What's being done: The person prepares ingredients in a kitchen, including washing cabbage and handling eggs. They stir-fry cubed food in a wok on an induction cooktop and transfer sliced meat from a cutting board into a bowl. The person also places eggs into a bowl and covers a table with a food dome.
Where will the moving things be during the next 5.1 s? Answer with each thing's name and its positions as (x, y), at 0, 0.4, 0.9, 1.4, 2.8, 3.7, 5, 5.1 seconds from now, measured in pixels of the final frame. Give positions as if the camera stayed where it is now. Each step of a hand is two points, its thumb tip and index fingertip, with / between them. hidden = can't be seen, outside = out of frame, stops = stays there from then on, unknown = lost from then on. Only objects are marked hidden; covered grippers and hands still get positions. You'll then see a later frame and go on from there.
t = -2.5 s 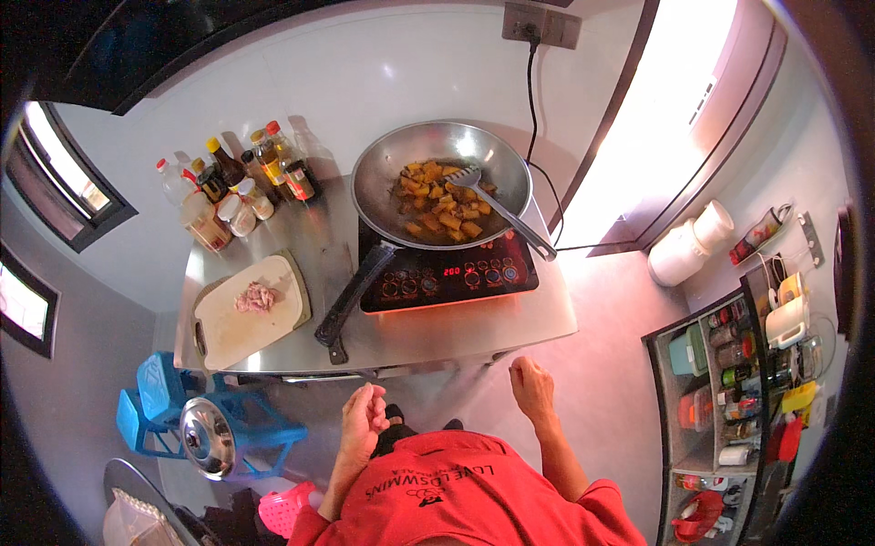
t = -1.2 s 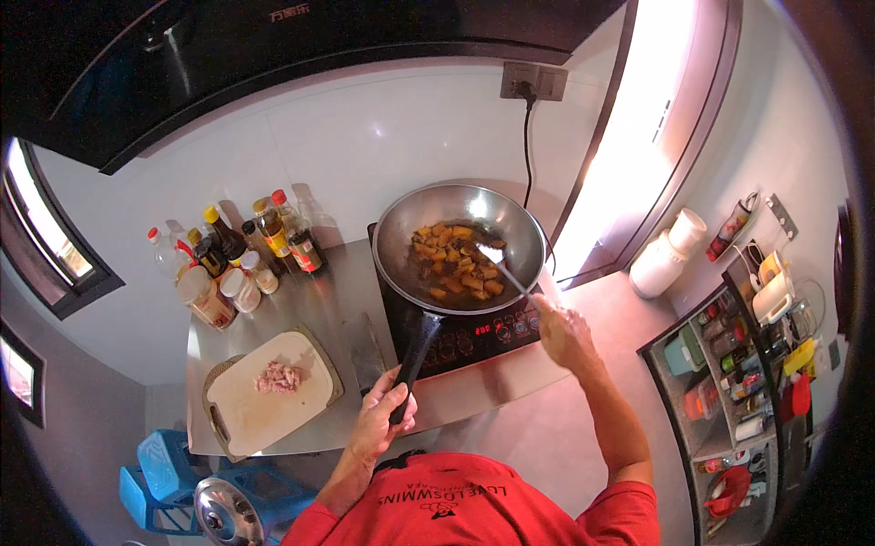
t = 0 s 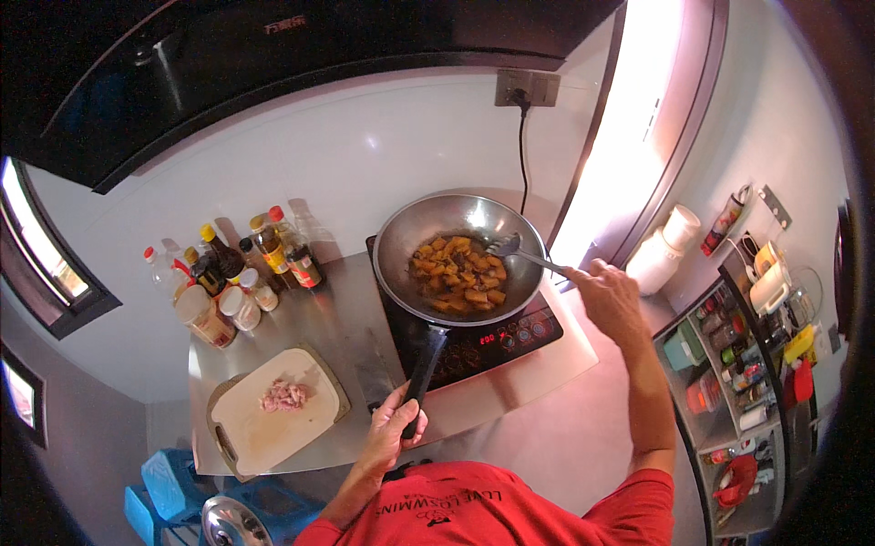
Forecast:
slotted metal spatula: (533, 258) (549, 255) (544, 293) (537, 301) (485, 281) (471, 293) (490, 290) (490, 290)
left hand: (414, 402)/(420, 384) (416, 403)/(421, 383) (415, 403)/(422, 383) (416, 403)/(425, 387) (417, 404)/(431, 390) (414, 403)/(428, 391) (380, 428)/(397, 427) (393, 435)/(402, 431)
right hand: (586, 282)/(570, 272) (587, 267)/(578, 264) (605, 303)/(590, 299) (603, 317)/(592, 313) (548, 318)/(544, 310) (532, 335)/(524, 320) (556, 360)/(560, 335) (551, 359)/(550, 325)

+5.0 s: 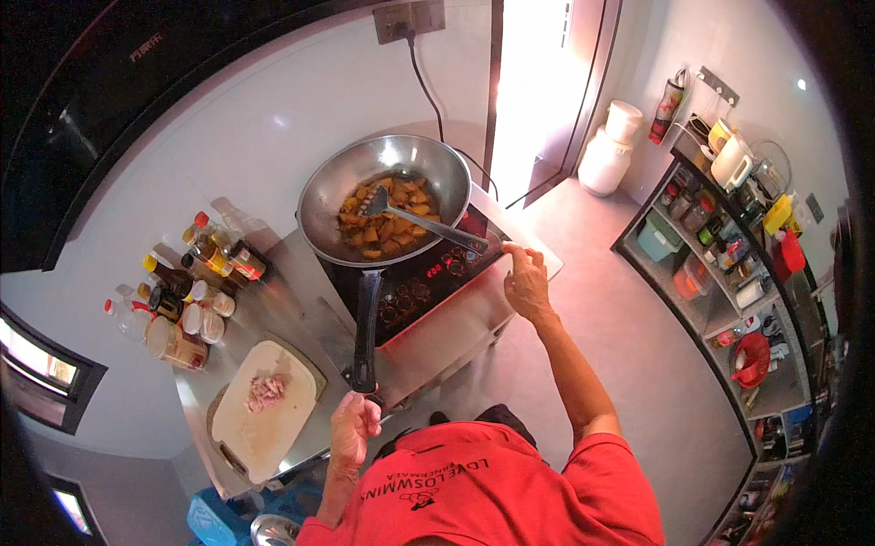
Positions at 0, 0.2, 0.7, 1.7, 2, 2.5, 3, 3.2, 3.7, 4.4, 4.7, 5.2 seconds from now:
left hand: (353, 394)/(371, 389) (368, 398)/(378, 392) (390, 407)/(396, 399) (604, 399)/(606, 397) (686, 420)/(682, 421) (737, 401)/(734, 402) (751, 456)/(747, 457) (761, 452)/(759, 451) (781, 438)/(779, 434) unknown
right hand: (515, 275)/(510, 248) (509, 276)/(496, 242) (526, 257)/(533, 229) (598, 470)/(596, 470) (606, 488)/(603, 489) (626, 519)/(621, 520) (624, 533)/(618, 535) (641, 534)/(636, 536) (729, 492)/(724, 495) (717, 523)/(715, 526) (790, 455)/(791, 453) unknown

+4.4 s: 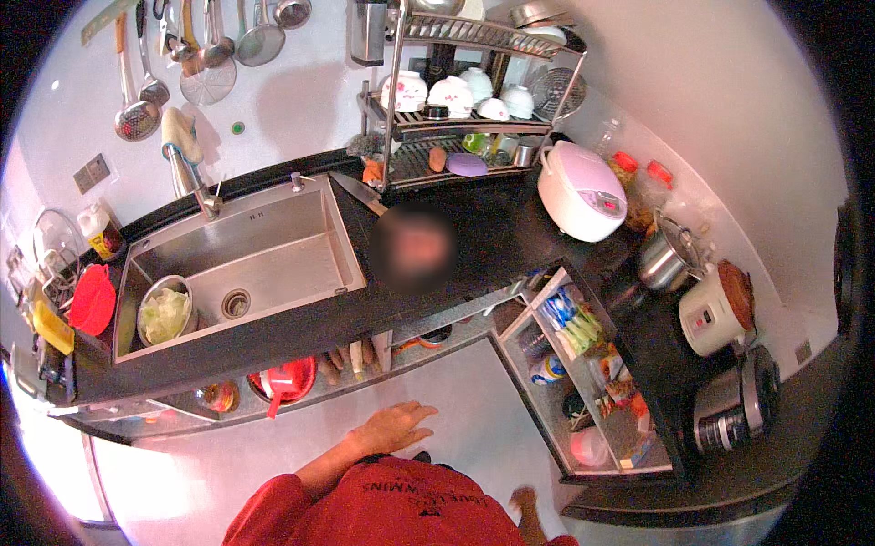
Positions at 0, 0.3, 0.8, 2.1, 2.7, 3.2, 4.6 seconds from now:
small steel bowl of sliced meat: (417, 244) (417, 244) (413, 249) (386, 289) (287, 382) (258, 456) hidden
left hand: (430, 434)/(435, 412) (411, 365)/(411, 342) (401, 278)/(378, 267) (384, 308)/(351, 309) (290, 407)/(296, 405) (281, 474)/(278, 464) outside
right hand: (507, 499)/(511, 499) (502, 351)/(503, 346) (494, 297)/(491, 296) (410, 284)/(392, 272) (312, 364)/(292, 357) (260, 403)/(247, 401) outside

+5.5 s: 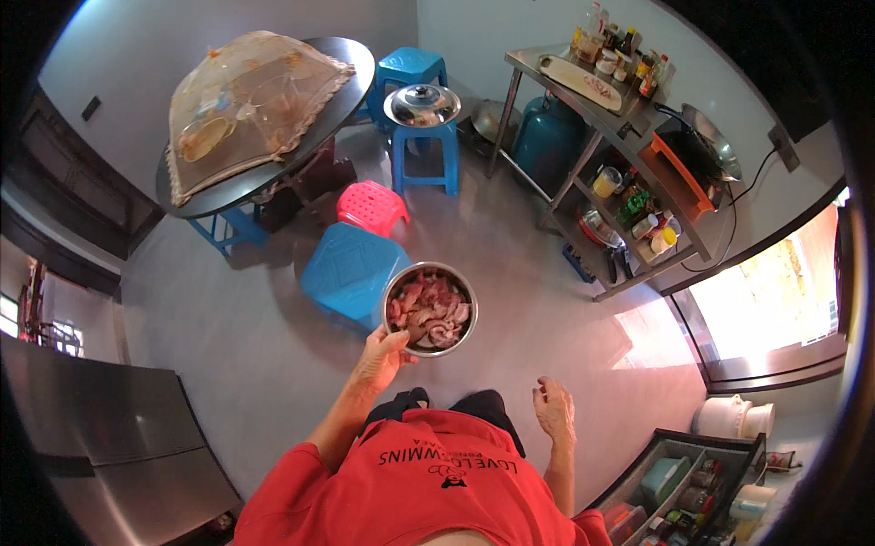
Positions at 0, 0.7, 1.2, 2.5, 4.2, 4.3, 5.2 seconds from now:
small steel bowl of sliced meat: (429, 310) (491, 145) (519, 91) (543, 53) (555, 57) stops
left hand: (403, 332)/(410, 318) (479, 152)/(484, 154) (507, 90)/(508, 95) (534, 45)/(535, 56) (547, 54)/(546, 57) stops
right hand: (536, 393)/(539, 384) (559, 181)/(557, 174) (598, 114)/(606, 105) (595, 97)/(606, 92) (563, 58)/(563, 59) (563, 56)/(564, 56) (549, 62)/(548, 64)

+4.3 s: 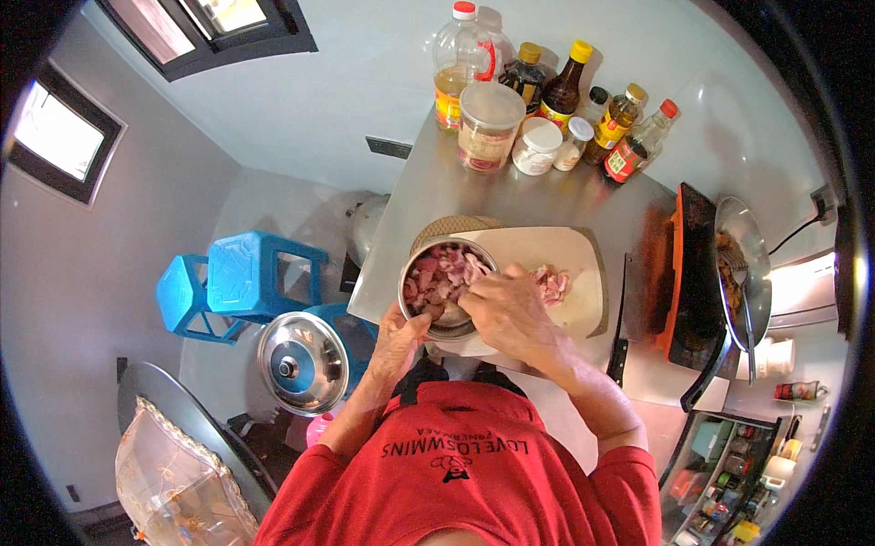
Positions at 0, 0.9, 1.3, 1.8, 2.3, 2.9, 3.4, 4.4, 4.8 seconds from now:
small steel bowl of sliced meat: (448, 287) (463, 297) (452, 286) (448, 294) (444, 289) (478, 280) (470, 283) (398, 272) (379, 300)
cream plastic cutting board: (518, 289) (518, 289) (518, 289) (518, 289) (518, 289) (518, 289) (518, 289) (510, 285) (501, 284)
small pile of sliced raw meat: (550, 285) (550, 285) (550, 285) (550, 285) (531, 287) (541, 267) (468, 306) hidden hidden
left hand: (432, 314)/(429, 287) (428, 317)/(432, 291) (427, 310)/(427, 285) (420, 314)/(425, 297) (420, 311)/(422, 299) (460, 303)/(452, 293) (452, 307)/(450, 292) (374, 298)/(389, 287) (361, 331)/(374, 316)
right hand: (473, 310)/(473, 304) (448, 341)/(446, 335) (466, 324)/(460, 312) (541, 289)/(562, 245) (524, 296)/(525, 277) (524, 273)/(529, 257) (470, 313)/(458, 293) (582, 310)/(586, 305) (575, 262)/(580, 260)

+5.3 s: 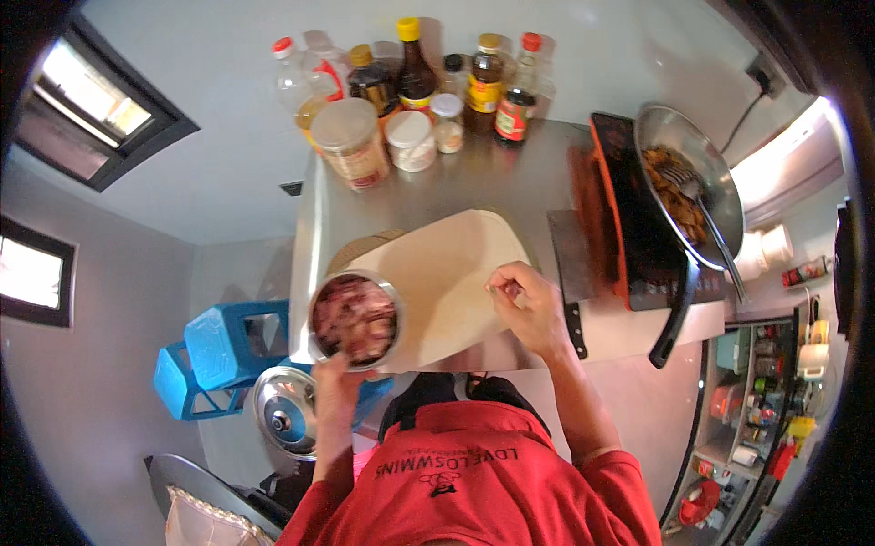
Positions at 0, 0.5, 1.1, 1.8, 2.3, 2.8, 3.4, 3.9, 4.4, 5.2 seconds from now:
small steel bowl of sliced meat: (355, 319) (450, 327) (599, 441) (654, 521) outside outside outside outside outside hidden
left hand: (341, 353)/(344, 335) (432, 350)/(437, 322) (584, 451)/(590, 437) (664, 524)/(663, 517) outside outside outside outside outside outside
right hand: (496, 290)/(495, 284) (454, 362)/(454, 345) (590, 474)/(598, 469) outside outside outside outside outside outside unknown

